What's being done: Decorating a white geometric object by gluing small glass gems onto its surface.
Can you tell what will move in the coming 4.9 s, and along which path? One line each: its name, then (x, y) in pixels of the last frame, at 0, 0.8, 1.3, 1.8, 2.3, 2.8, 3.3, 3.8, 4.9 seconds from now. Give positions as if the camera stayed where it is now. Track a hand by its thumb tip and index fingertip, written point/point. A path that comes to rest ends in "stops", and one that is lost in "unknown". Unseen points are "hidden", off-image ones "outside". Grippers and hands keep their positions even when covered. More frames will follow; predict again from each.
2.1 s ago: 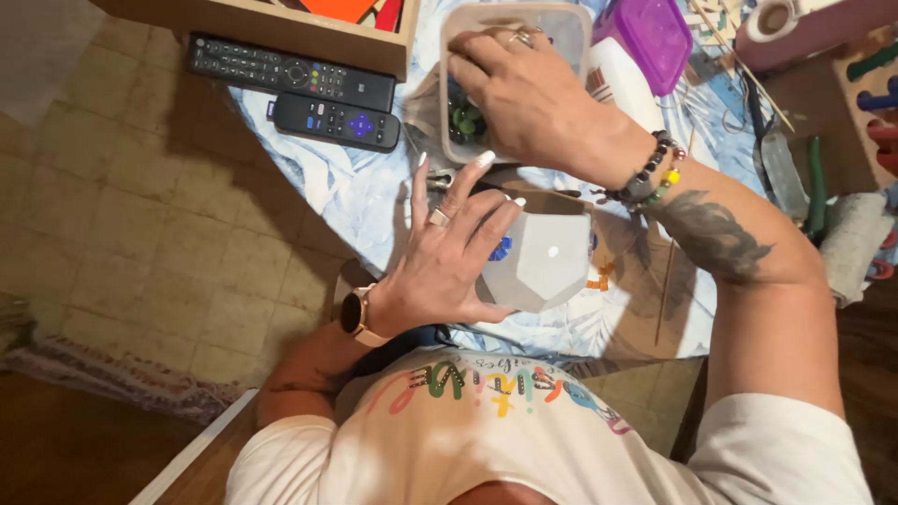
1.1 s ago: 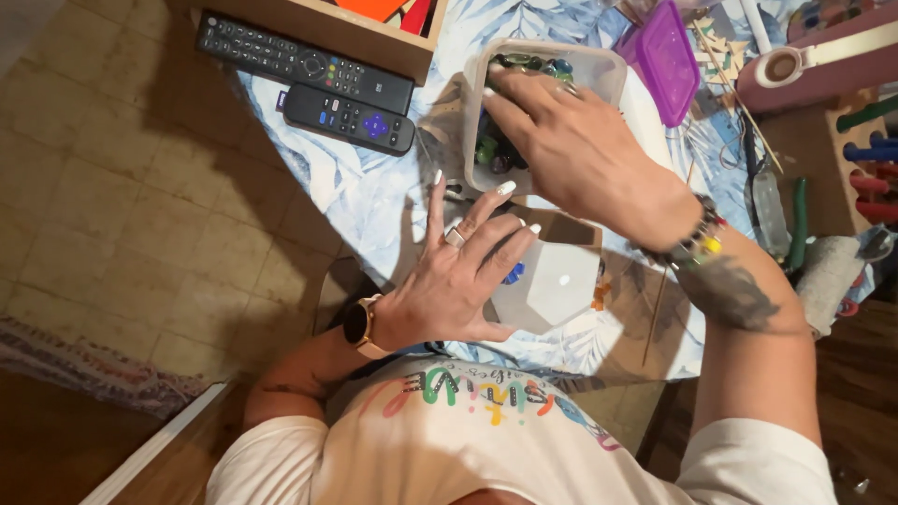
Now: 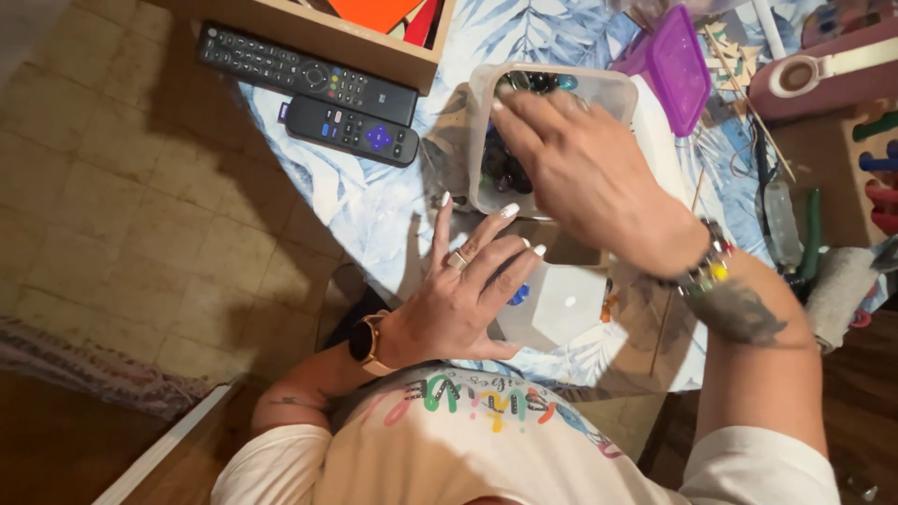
pale blue glass gem: hidden hidden hidden hidden (578, 149) (586, 169) hidden hidden hidden
right hand: (550, 148)/(490, 105) (522, 119)/(507, 107) (523, 129)/(506, 119) (544, 130)/(531, 120) (582, 151)/(592, 144) (572, 180)/(632, 118) (554, 176)/(562, 120) (525, 171)/(511, 96) (626, 125)/(607, 99)

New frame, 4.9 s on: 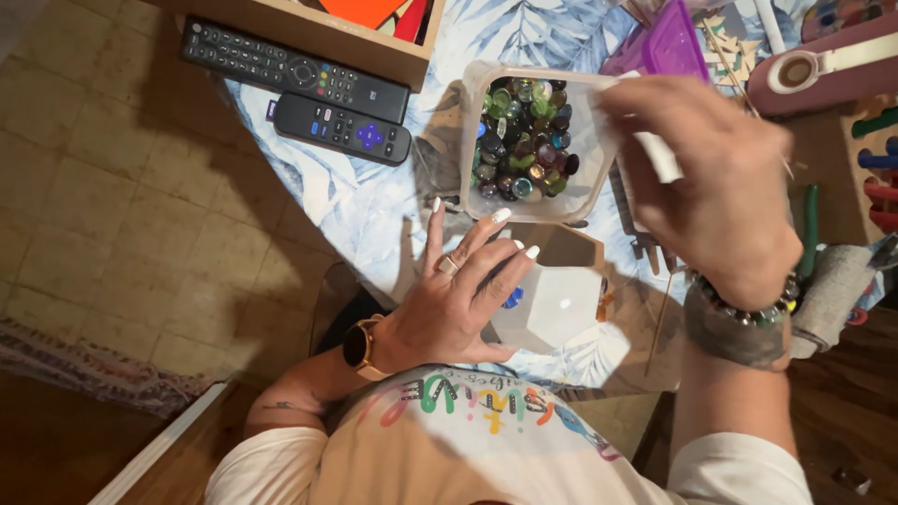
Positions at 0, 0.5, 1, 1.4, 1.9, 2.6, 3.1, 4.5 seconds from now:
right hand: (621, 124)/(601, 97) (508, 197)/(478, 176) (525, 152)/(528, 145) (547, 144)/(516, 119) (516, 189)/(490, 174) (524, 158)/(527, 147) (493, 159)/(504, 156) (499, 163)/(485, 172)

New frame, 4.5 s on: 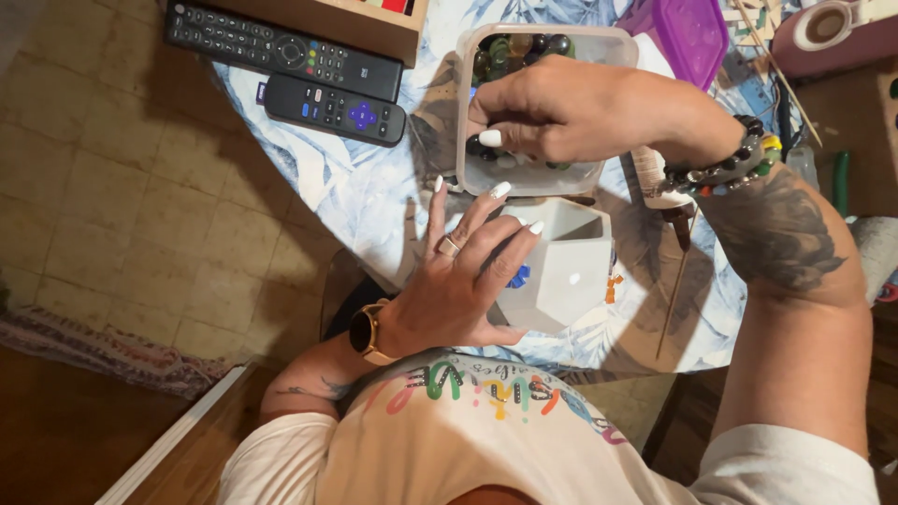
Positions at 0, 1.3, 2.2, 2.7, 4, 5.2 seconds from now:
white faceted geometric pot: (553, 268) (554, 270) (556, 268) (555, 267) (564, 283) (548, 276)
dark smoky glass gem: hidden hidden (509, 124) (557, 129) (639, 282) (631, 294)
left hand: (533, 322)/(529, 236) (539, 323)/(531, 235) (538, 319)/(533, 232) (537, 319)/(532, 232) (547, 355)/(533, 234) (533, 333)/(529, 229)
right hand: (498, 136)/(484, 147) (483, 121)/(515, 124) (521, 153)/(506, 111) (568, 137)/(554, 107) (644, 307)/(653, 272) (634, 293)/(644, 286)

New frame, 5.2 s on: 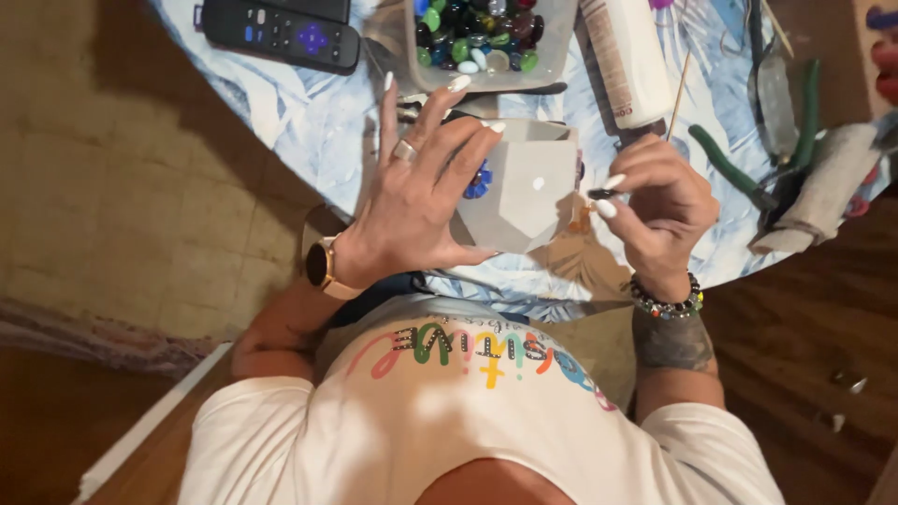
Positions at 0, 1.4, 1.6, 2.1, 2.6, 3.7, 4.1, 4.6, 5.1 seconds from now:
dark smoky glass gem: (602, 194) (540, 189) (539, 193) (545, 191) stops
right hand: (604, 191)/(615, 185) (559, 191)/(577, 164) (566, 257)/(560, 210) (558, 253)/(547, 197) (557, 250)/(547, 195) (555, 237)/(546, 193) (555, 237)/(548, 193) (553, 234)/(548, 195) (559, 239)/(549, 193)

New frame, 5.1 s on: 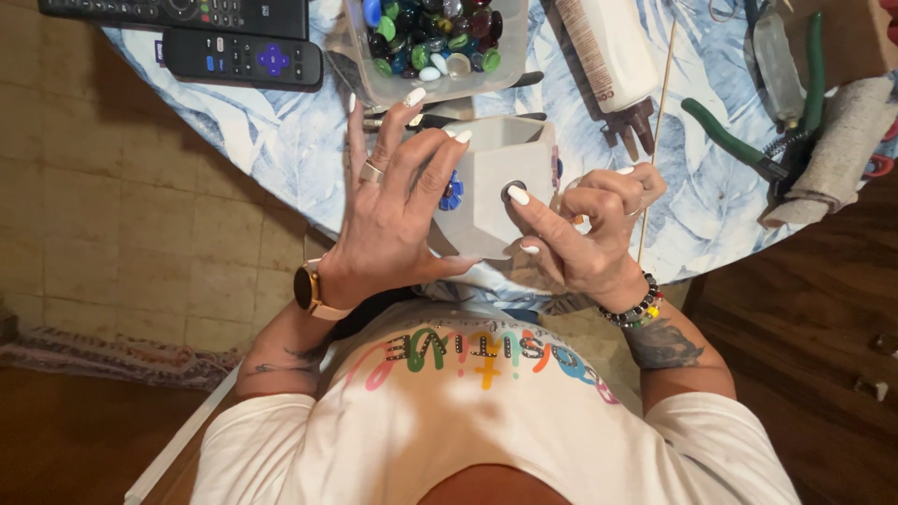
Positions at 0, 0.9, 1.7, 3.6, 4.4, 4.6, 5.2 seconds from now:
white glue bottle with dark nozzle: (606, 36) (606, 36) (606, 36) (606, 36) (609, 41) (608, 28) (806, 92)
left hand: (496, 249)/(458, 141) (497, 264)/(459, 143) (493, 269)/(471, 145) (491, 254)/(464, 141) (491, 251)/(440, 137) (485, 251)/(429, 136) (483, 245)/(416, 127)
right hand: (532, 244)/(518, 196) (531, 245)/(519, 199) (678, 222)/(673, 145) unknown

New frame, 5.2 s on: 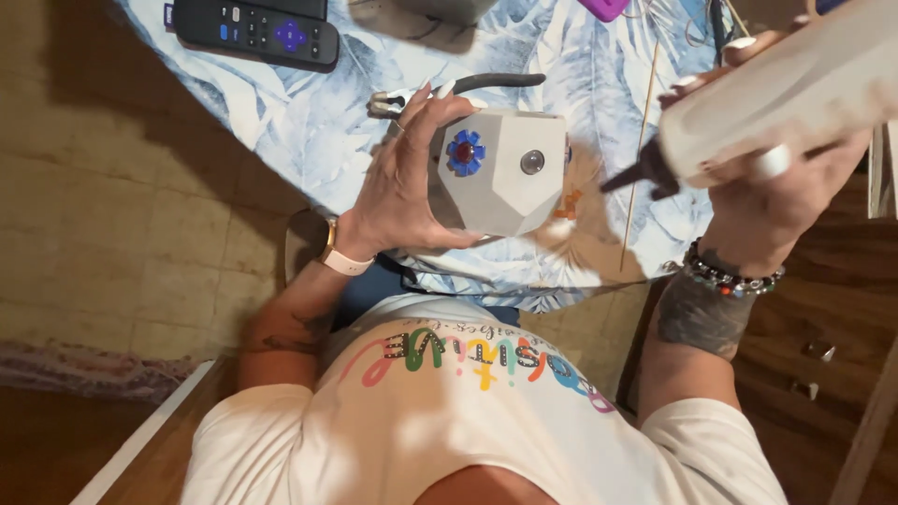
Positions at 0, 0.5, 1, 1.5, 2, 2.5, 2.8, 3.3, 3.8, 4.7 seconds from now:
white faceted geometric pot: (502, 170) (497, 169) (494, 169) (488, 168) (485, 170) (483, 170) (486, 170) (492, 171) stops
white glue bottle with dark nozzle: (786, 93) (750, 105) (727, 89) (728, 118) (712, 124) (720, 114) (716, 110) (726, 101) (735, 106) (733, 114)
right hand: (825, 119)/(812, 20) (814, 153)/(762, 42) (659, 166)/(730, 25) (633, 161)/(775, 54) (608, 166)/(728, 83) (605, 164)/(740, 132) (620, 150)/(774, 107) (629, 151)/(811, 127) (638, 148)/(806, 124) (673, 163)/(757, 109)

